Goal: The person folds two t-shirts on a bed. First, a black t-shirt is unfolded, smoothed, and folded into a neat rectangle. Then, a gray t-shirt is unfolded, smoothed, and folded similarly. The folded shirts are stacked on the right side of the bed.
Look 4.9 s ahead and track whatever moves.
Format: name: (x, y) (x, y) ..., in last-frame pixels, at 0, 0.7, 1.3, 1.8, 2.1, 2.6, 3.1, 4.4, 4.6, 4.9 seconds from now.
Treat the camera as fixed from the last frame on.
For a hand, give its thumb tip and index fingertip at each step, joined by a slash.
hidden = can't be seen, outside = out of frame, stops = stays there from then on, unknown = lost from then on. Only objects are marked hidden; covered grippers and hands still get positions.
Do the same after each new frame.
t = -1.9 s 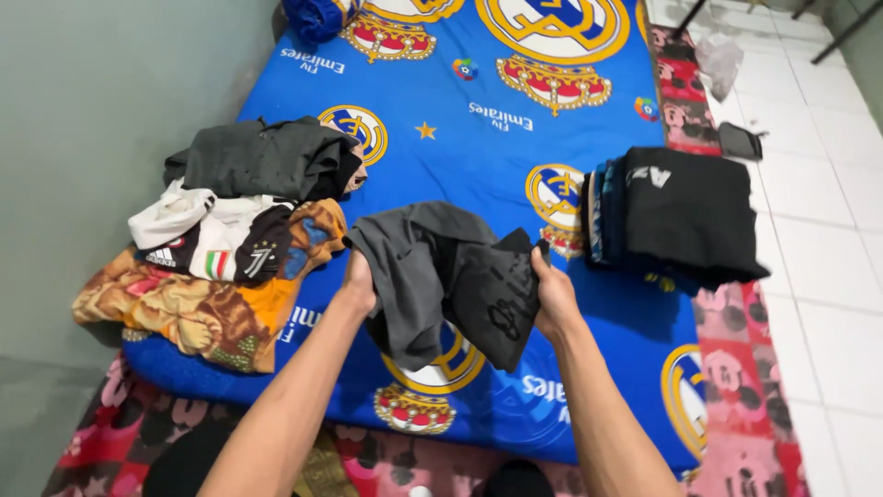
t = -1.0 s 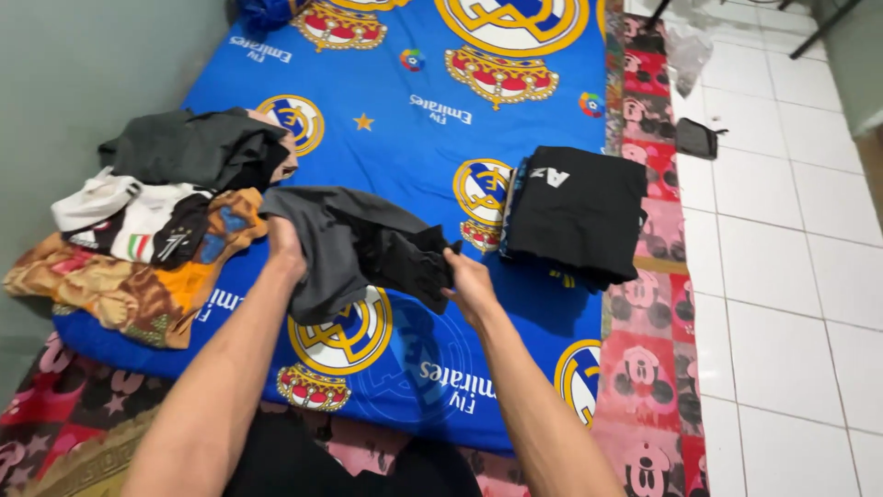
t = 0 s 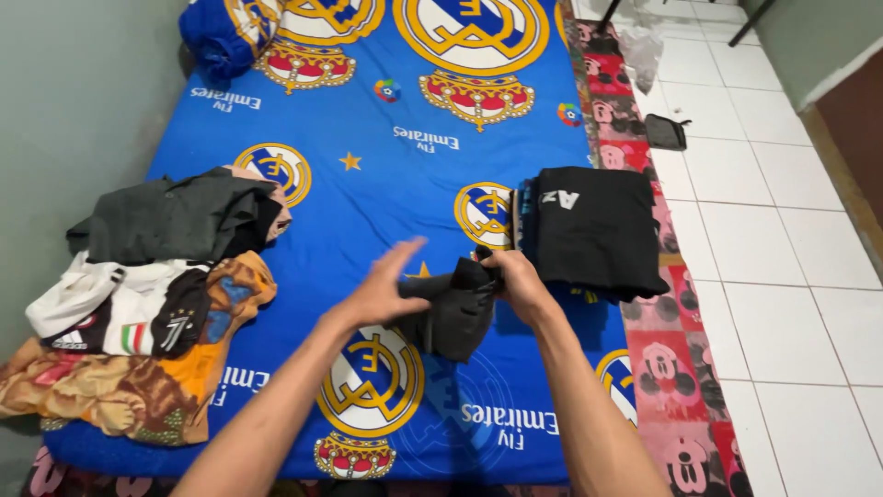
gray t-shirt with black sleeves: (450, 309) (407, 293) (364, 249) (410, 239) (445, 227) (378, 272) (387, 276) (393, 127) (388, 141) (389, 132)
left hand: (427, 306)/(427, 242) (387, 241)/(391, 258) (361, 192)/(363, 191) (332, 180)/(343, 175) (339, 216)/(337, 207) (333, 174)/(344, 177) (353, 207)/(357, 215) (117, 40)/(145, 31) (129, 45)/(153, 39) outside/(157, 11)
right hand: (480, 257)/(482, 258) (452, 296)/(441, 249) (432, 186)/(420, 197) (430, 176)/(430, 198) (493, 151)/(492, 175) (350, 312)/(375, 233) (432, 231)/(417, 246) (663, 51)/(630, 51) (628, 66)/(608, 54) (634, 53)/(605, 47)

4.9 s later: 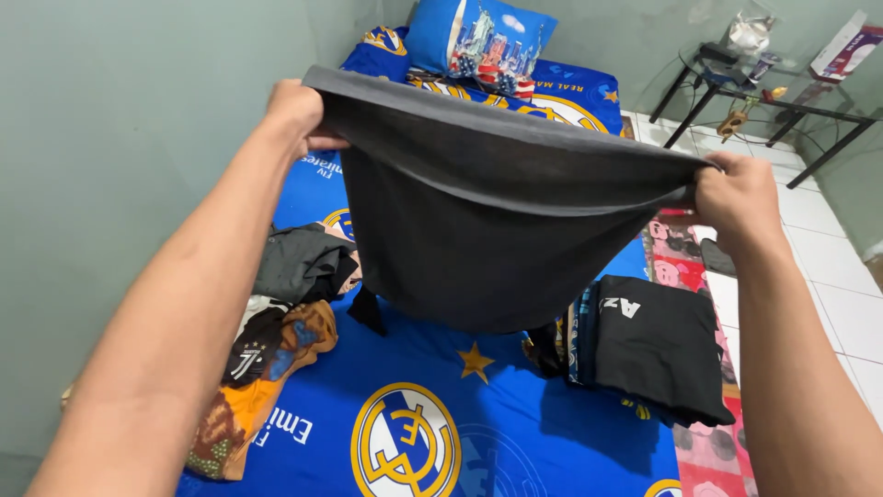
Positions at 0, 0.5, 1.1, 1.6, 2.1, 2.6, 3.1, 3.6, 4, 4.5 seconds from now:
gray t-shirt with black sleeves: (490, 207) (489, 210) (491, 175) (477, 209) (479, 244) (475, 215) (491, 185) (505, 169) (492, 191) (468, 268)
left hand: (331, 83)/(343, 96) (317, 80)/(348, 92) (339, 59)/(354, 65) (301, 82)/(324, 88) (359, 109)/(382, 114) (290, 103)/(304, 100) (312, 47)/(363, 45) (320, 56)/(370, 49) (317, 81)/(371, 79) (319, 220)/(333, 201)
right hand: (710, 181)/(684, 173) (702, 151)/(689, 122) (719, 128)/(705, 116) (694, 148)/(676, 142) (668, 167)/(649, 159) (719, 156)/(704, 153) (724, 109)/(718, 91) (730, 128)/(724, 104) (699, 167)/(694, 145) (639, 276)/(639, 276)

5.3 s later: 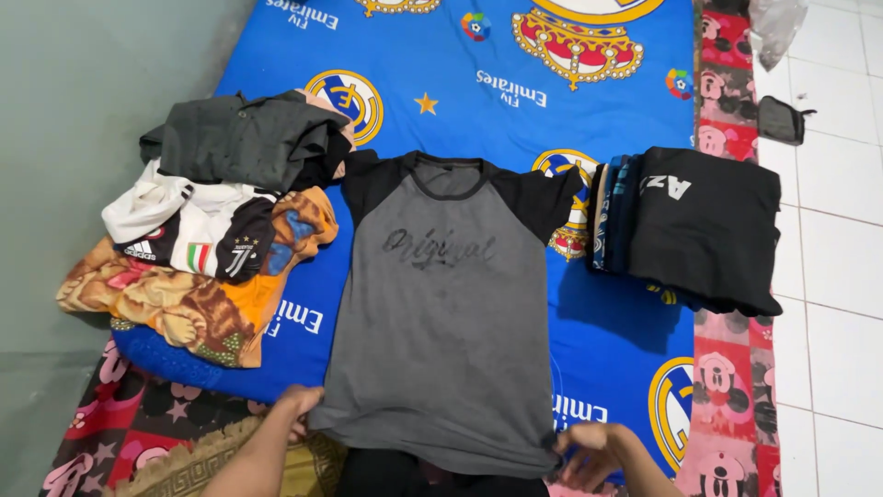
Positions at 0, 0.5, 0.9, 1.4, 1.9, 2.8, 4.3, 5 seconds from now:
gray t-shirt with black sleeves: (444, 304) (445, 306) (446, 292) (450, 286) (450, 295) (445, 313) (497, 143) (489, 149)
left hand: (329, 391)/(308, 405) (342, 286)/(348, 281) (360, 236)/(358, 234) (356, 219)/(355, 222) (359, 229)/(359, 233) (360, 251)/(356, 255) (304, 33)/(301, 54) (298, 20)/(299, 19)
right hand: (558, 449)/(564, 464) (553, 276)/(549, 276) (542, 240)/(543, 245) (558, 240)/(561, 245) (557, 243)/(558, 250) (547, 266)/(549, 267) (714, 126)/(722, 122) (728, 110)/(726, 107)

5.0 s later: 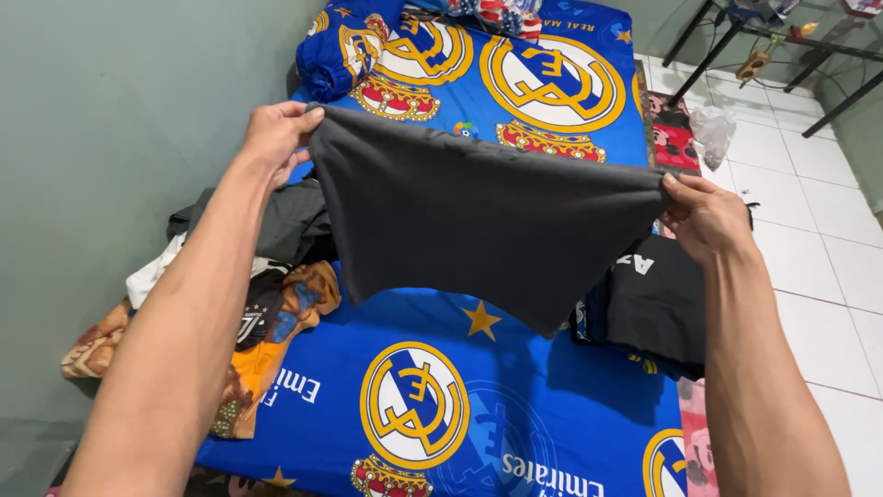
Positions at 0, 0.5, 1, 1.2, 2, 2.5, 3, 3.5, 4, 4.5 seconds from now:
gray t-shirt with black sleeves: (476, 214) (469, 206) (481, 199) (481, 198) (480, 202) (473, 211) (461, 252) (453, 315) stops
left hand: (318, 114)/(319, 113) (311, 103)/(309, 105) (309, 101)/(307, 109) (302, 97)/(303, 109) (302, 103)/(303, 111) (326, 113)/(327, 119) (338, 237)/(326, 248) (339, 368)/(333, 373) (341, 382)/(334, 383) (341, 324)/(331, 324)
right hand: (673, 180)/(671, 177) (664, 178)/(660, 185) (677, 163)/(680, 166) (682, 156)/(690, 160) (677, 172)/(684, 171) (641, 163)/(651, 161) (601, 294)/(611, 303) (557, 395)/(563, 406) (558, 400)/(562, 406) (562, 374)/(566, 386)

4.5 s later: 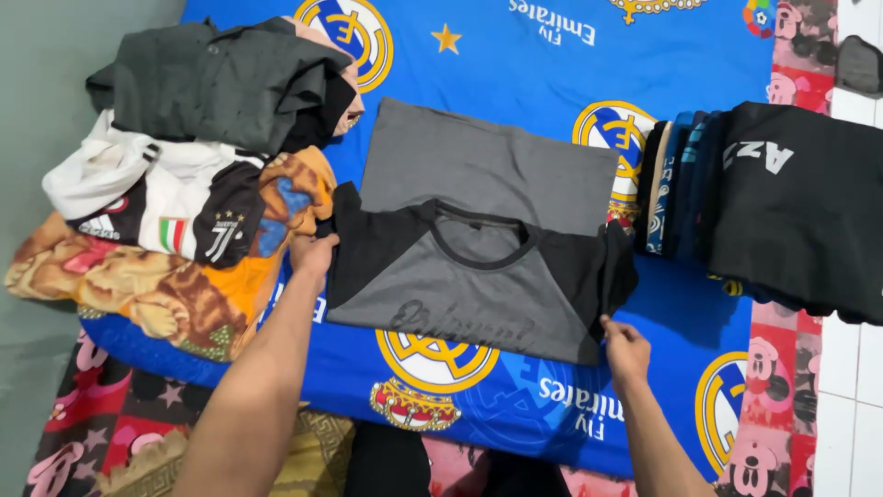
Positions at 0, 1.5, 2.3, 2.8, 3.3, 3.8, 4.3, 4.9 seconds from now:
gray t-shirt with black sleeves: (480, 235) (486, 245) (478, 237) (475, 225) (465, 280) (463, 278) (472, 283) (473, 285)
left hand: (336, 238)/(325, 236) (466, 206)/(465, 195) (373, 124)/(366, 122) (368, 95)/(366, 100) (345, 230)/(344, 234) (350, 240)/(326, 237) (310, 249)/(291, 236) (309, 244)/(298, 249)
right hand: (604, 317)/(604, 329) (627, 275)/(631, 266) (613, 162)/(622, 165) (641, 155)/(642, 155) (599, 290)/(598, 292) (588, 295)/(593, 303) (499, 276)/(501, 269) (369, 269)/(356, 254)

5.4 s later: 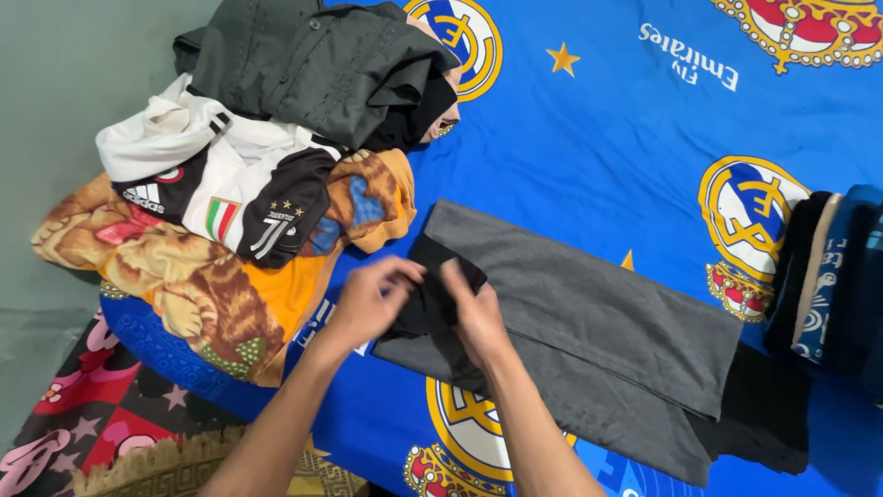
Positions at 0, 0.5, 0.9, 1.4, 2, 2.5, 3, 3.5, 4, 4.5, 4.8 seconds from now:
left hand: (402, 288)/(420, 279) (408, 330)/(416, 299) (391, 320)/(382, 315) (403, 341)/(401, 329) (435, 350)/(444, 351) (400, 342)/(398, 335) (407, 339)/(402, 319) (408, 337)/(400, 319) (439, 293)/(427, 281) (427, 323)/(412, 312) (411, 352)/(404, 325)
right hand: (441, 259)/(444, 266) (445, 249)/(459, 248) (442, 231)/(460, 244) (459, 252)/(468, 250) (458, 252)/(467, 247) (444, 232)/(456, 236) (454, 238)/(471, 239) (448, 221)/(461, 229) (444, 221)/(462, 224) (445, 217)/(462, 223) (474, 240)/(484, 235)

